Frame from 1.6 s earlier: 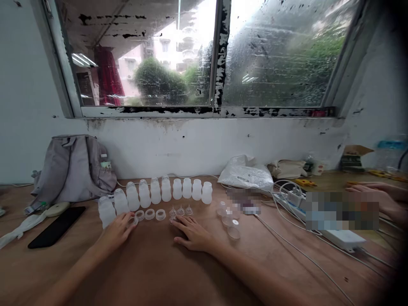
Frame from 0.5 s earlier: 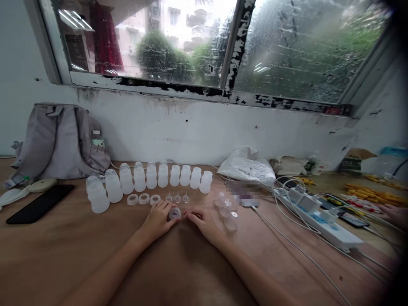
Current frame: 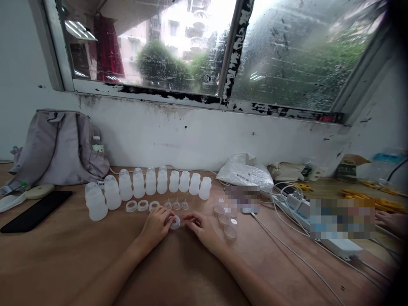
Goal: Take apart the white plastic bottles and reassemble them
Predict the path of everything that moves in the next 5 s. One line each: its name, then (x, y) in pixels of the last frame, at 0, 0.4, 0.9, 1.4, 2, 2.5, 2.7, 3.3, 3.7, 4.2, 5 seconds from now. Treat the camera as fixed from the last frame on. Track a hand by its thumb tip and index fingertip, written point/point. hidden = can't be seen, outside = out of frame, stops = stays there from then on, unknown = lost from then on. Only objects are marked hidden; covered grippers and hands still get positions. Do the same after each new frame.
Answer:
white plastic bottle: (174, 182) (174, 182) (174, 182) (174, 182) (174, 182) (174, 182) (174, 182) (175, 225) (175, 224) (171, 226) (170, 228)
white screw ring: (174, 222) (184, 226) (187, 221) (190, 225) (195, 223) (196, 205) (197, 208) (188, 214) (190, 212) (187, 214) (187, 217)
clear silicone nipple: (175, 222) (183, 221) (186, 221) (189, 222) (194, 221) (196, 205) (198, 207) (192, 213) (194, 211) (193, 212) (192, 214)
left hand: (175, 217)/(175, 217) (179, 218)/(180, 218) (178, 237)/(186, 216) (178, 247)/(189, 219) (180, 229)/(182, 216) (174, 178)/(176, 170) (177, 179)/(177, 177) (182, 234)/(177, 209) (180, 229)/(177, 214) (172, 215)/(177, 216) (170, 214)/(175, 221)
right hand: (191, 224)/(184, 220) (188, 226)/(187, 223) (190, 220)/(191, 220) (194, 224)/(191, 219) (198, 225)/(186, 214) (202, 207)/(199, 198) (202, 206)/(198, 199) (193, 213)/(193, 209) (195, 212)/(193, 206) (194, 214)/(190, 208) (196, 213)/(194, 212)

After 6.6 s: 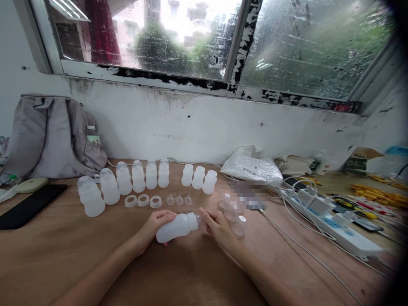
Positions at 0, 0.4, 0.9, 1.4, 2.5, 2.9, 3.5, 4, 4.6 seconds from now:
white plastic bottle: (174, 229) (174, 227) (177, 224) (178, 224) (176, 225) (181, 181) (174, 175) stops
white screw ring: (193, 222) (191, 218) (192, 218) (193, 220) (189, 217) (185, 169) (175, 164) stops
white screw ring: (156, 201) (156, 201) (156, 201) (156, 201) (156, 201) (156, 201) (156, 201) (156, 208) (171, 218)
clear silicone nipple: (198, 219) (197, 216) (198, 216) (199, 217) (195, 212) (188, 164) (175, 160) stops
clear silicone nipple: (188, 200) (188, 200) (188, 200) (188, 200) (188, 200) (188, 200) (188, 200) (188, 199) (173, 219)
clear plastic cap: (238, 228) (238, 228) (238, 228) (225, 216) (196, 212) (188, 165) (175, 160) stops
left hand: (176, 214)/(181, 218) (176, 213)/(179, 215) (184, 234)/(179, 219) (183, 233)/(181, 218) (180, 232)/(175, 221) (160, 208)/(160, 196) (156, 210)/(157, 201) (158, 211)/(157, 206) (174, 228)/(173, 210)
right hand: (200, 209)/(209, 226) (193, 224)/(190, 209) (197, 220)/(194, 208) (231, 217)/(229, 211) (196, 213)/(195, 210) (190, 169)/(183, 163) (178, 162)/(175, 153) (190, 200)/(190, 196) (180, 224)/(174, 219)

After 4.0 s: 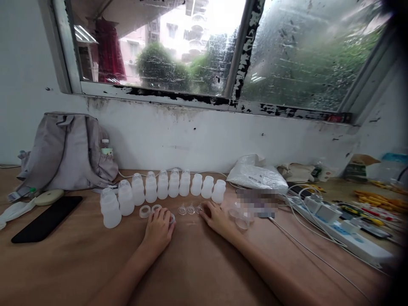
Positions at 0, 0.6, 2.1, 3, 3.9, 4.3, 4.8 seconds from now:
white plastic bottle: (196, 185) (196, 185) (196, 185) (197, 185) (210, 215) (200, 233) (198, 237)
white screw ring: (170, 218) (188, 228) (197, 229) (173, 209) (175, 212) (188, 226) (186, 232)
clear silicone nipple: (200, 209) (189, 229) (196, 227) (168, 210) (169, 212) (182, 223) (181, 231)
left hand: (174, 221)/(172, 217) (192, 238)/(190, 219) (195, 236)/(197, 224) (171, 207)/(171, 211) (172, 210)/(173, 212) (186, 220)/(184, 225) (186, 221)/(180, 236)
right hand: (202, 210)/(202, 206) (197, 234)/(190, 229) (201, 228)/(201, 223) (201, 189)/(200, 179) (204, 218)/(211, 199) (198, 241)/(197, 219) (198, 248)/(195, 223)

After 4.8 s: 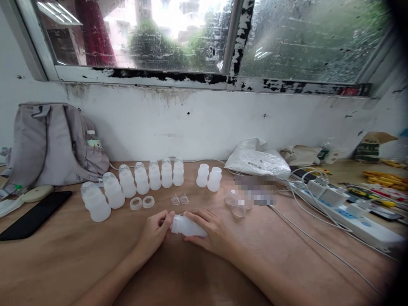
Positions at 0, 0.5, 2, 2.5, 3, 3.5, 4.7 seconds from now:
white plastic bottle: (190, 227) (190, 229) (192, 226) (191, 226) (190, 228) (187, 230) (175, 228)
white screw ring: (175, 224) (175, 224) (180, 221) (179, 220) (177, 221) (181, 205) (182, 205)
clear silicone nipple: (170, 222) (169, 222) (174, 219) (173, 218) (171, 220) (178, 195) (186, 196)
clear plastic cap: (238, 210) (238, 210) (238, 210) (238, 210) (238, 210) (238, 210) (209, 218)
left hand: (174, 213)/(169, 228) (174, 213)/(169, 233) (177, 218)/(175, 207) (178, 217)/(179, 214) (182, 221)/(184, 215) (183, 222)/(187, 213) (179, 215)/(182, 211)
right hand: (187, 240)/(185, 214) (187, 241)/(185, 217) (188, 235)/(186, 214) (187, 236)/(186, 217) (185, 239)/(183, 219) (195, 215)/(189, 212) (216, 216)/(208, 208)

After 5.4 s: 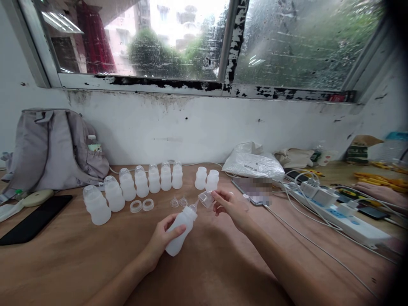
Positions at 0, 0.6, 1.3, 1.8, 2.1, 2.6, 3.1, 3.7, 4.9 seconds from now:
white plastic bottle: (179, 234) (181, 236) (180, 236) (179, 237) (177, 239) (182, 193) (186, 178) (186, 179) (191, 186)
white screw ring: (190, 213) (192, 217) (192, 217) (189, 218) (188, 219) (192, 179) (189, 168) (187, 169) (191, 174)
white screw ring: (148, 205) (148, 205) (148, 205) (148, 205) (148, 205) (148, 205) (147, 205) (156, 211) (159, 212)
clear silicone nipple: (194, 207) (196, 210) (196, 210) (193, 210) (193, 211) (197, 172) (190, 163) (187, 164) (190, 169)
clear plastic cap: (206, 200) (199, 207) (198, 210) (193, 210) (193, 212) (196, 174) (190, 163) (187, 164) (190, 170)
left hand: (185, 225)/(187, 217) (188, 229)/(189, 218) (188, 229)/(189, 218) (187, 231)/(184, 219) (186, 233)/(183, 218) (167, 215)/(165, 198) (151, 211)/(150, 202) (157, 217)/(158, 212) (160, 212)/(161, 205)
right hand: (213, 193)/(210, 196) (205, 199)/(205, 204) (202, 204)/(202, 207) (197, 207)/(200, 211) (197, 208)/(198, 211) (197, 174)/(198, 170) (190, 166)/(190, 161) (191, 166)/(190, 161) (191, 198)/(191, 192)

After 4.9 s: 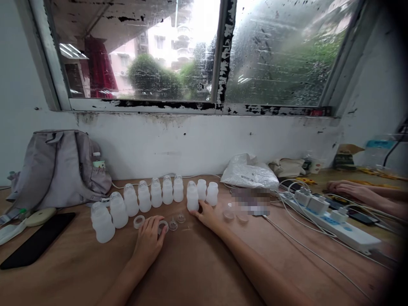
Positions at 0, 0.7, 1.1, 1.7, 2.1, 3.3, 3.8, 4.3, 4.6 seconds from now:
white plastic bottle: (193, 199) (192, 195) (189, 191) stops
white screw ring: (163, 227) (162, 227) (162, 228) (167, 228) (184, 243) (190, 239) (192, 243) (195, 239) (185, 235)
clear silicone nipple: (181, 218) (181, 218) (181, 218) (181, 226) (185, 239) (189, 233) (189, 235) (189, 235) (179, 232)
left hand: (164, 227)/(165, 220) (165, 230)/(165, 224) (164, 232)/(164, 230) (170, 233)/(168, 228) (188, 251)/(186, 235) (188, 243)/(189, 240) (190, 252)/(191, 248) (188, 240)/(181, 231) (180, 233)/(177, 232)
right hand: (192, 211)/(193, 205) (191, 206)/(196, 203) (189, 201)/(194, 200) (185, 230)/(185, 226) (196, 236)/(187, 230) (197, 243)/(194, 240) (198, 244)/(193, 237) (195, 236)/(192, 230) (192, 232)/(188, 226)

